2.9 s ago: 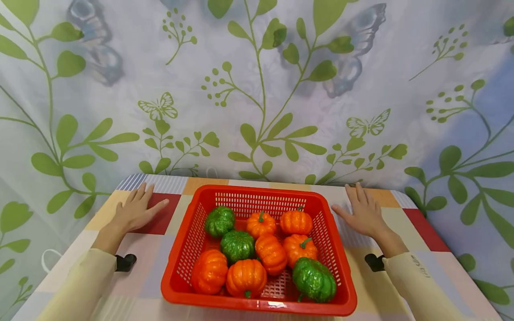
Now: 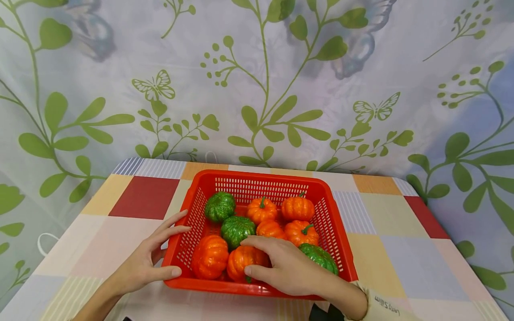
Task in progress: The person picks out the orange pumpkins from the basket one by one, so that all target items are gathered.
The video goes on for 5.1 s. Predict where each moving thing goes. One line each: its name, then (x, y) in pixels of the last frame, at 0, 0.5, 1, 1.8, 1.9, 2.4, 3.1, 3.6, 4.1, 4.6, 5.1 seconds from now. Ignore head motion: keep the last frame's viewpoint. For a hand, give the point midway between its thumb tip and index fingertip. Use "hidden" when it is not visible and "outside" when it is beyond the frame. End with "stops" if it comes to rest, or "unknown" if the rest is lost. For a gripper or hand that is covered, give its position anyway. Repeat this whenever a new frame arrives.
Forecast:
orange pumpkin: (247, 264) (247, 264) (246, 263) (248, 260) (250, 259) (259, 259) (270, 256) (280, 255) (300, 257) (321, 257) (350, 244)
right hand: (244, 258) (247, 261) (248, 259) (249, 249) (250, 249) (258, 253) (272, 247) (284, 252) (299, 252) (323, 252) (358, 240)

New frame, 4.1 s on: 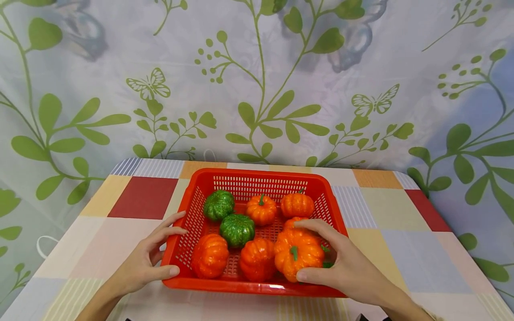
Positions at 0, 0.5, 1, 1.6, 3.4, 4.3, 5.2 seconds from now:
orange pumpkin: (299, 254) (322, 254) (350, 239) (369, 220) (359, 220) stops
right hand: (298, 249) (322, 248) (358, 235) (377, 214) (369, 214) (374, 214) (328, 237)

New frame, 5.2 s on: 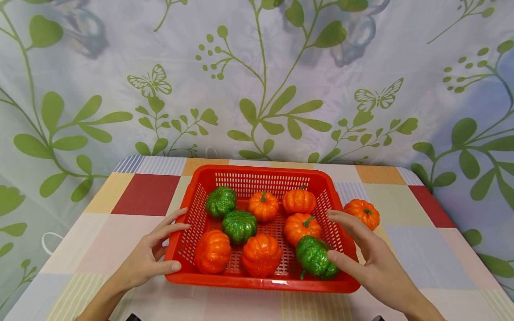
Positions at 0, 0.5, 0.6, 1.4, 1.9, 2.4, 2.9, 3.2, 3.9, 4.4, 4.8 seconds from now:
orange pumpkin: (262, 255) (262, 255) (262, 255) (259, 256) (255, 256) (253, 257) (252, 257) (251, 257) (246, 254) (247, 250) (260, 251)
right hand: (330, 233) (283, 245) (276, 246) (256, 248) (255, 252) (256, 254) (253, 254) (252, 253) (250, 253) (255, 250) (272, 249)

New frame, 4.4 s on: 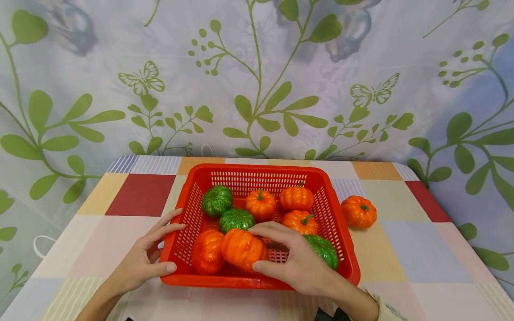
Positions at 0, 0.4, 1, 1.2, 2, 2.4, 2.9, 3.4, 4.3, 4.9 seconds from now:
orange pumpkin: (244, 250) (258, 250) (288, 247) (293, 247) (335, 249) (362, 248) (402, 235) (403, 228) (402, 217) (396, 215)
right hand: (252, 249) (270, 248) (294, 244) (299, 245) (341, 242) (366, 248) (406, 234) (408, 224) (406, 215) (400, 214)

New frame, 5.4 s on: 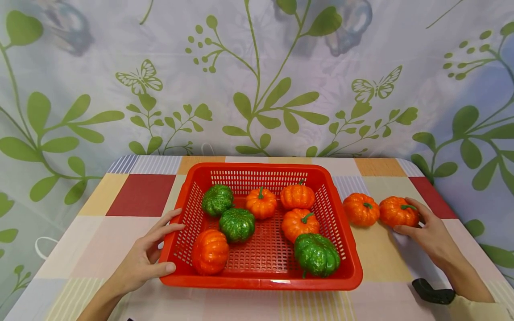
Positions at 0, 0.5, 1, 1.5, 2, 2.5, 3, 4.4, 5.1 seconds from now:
right hand: (404, 211) (407, 209) (410, 211) (348, 214) (274, 239) (217, 251) (201, 253) (212, 246) (216, 243)

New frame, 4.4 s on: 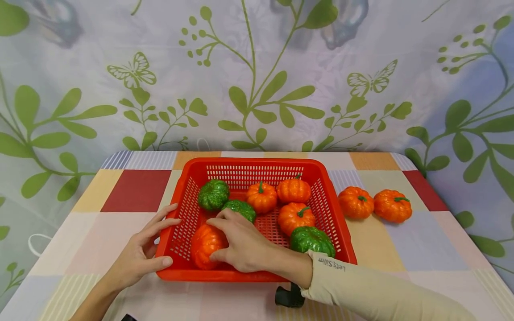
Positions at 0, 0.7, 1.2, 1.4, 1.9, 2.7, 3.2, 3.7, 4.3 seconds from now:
orange pumpkin: (209, 246) (208, 240) (224, 231) (233, 229) (265, 233) (306, 245) (338, 240) (359, 244) (378, 236)
right hand: (209, 240) (213, 238) (223, 228) (233, 226) (266, 226) (315, 242) (349, 235) (373, 237) (396, 236)

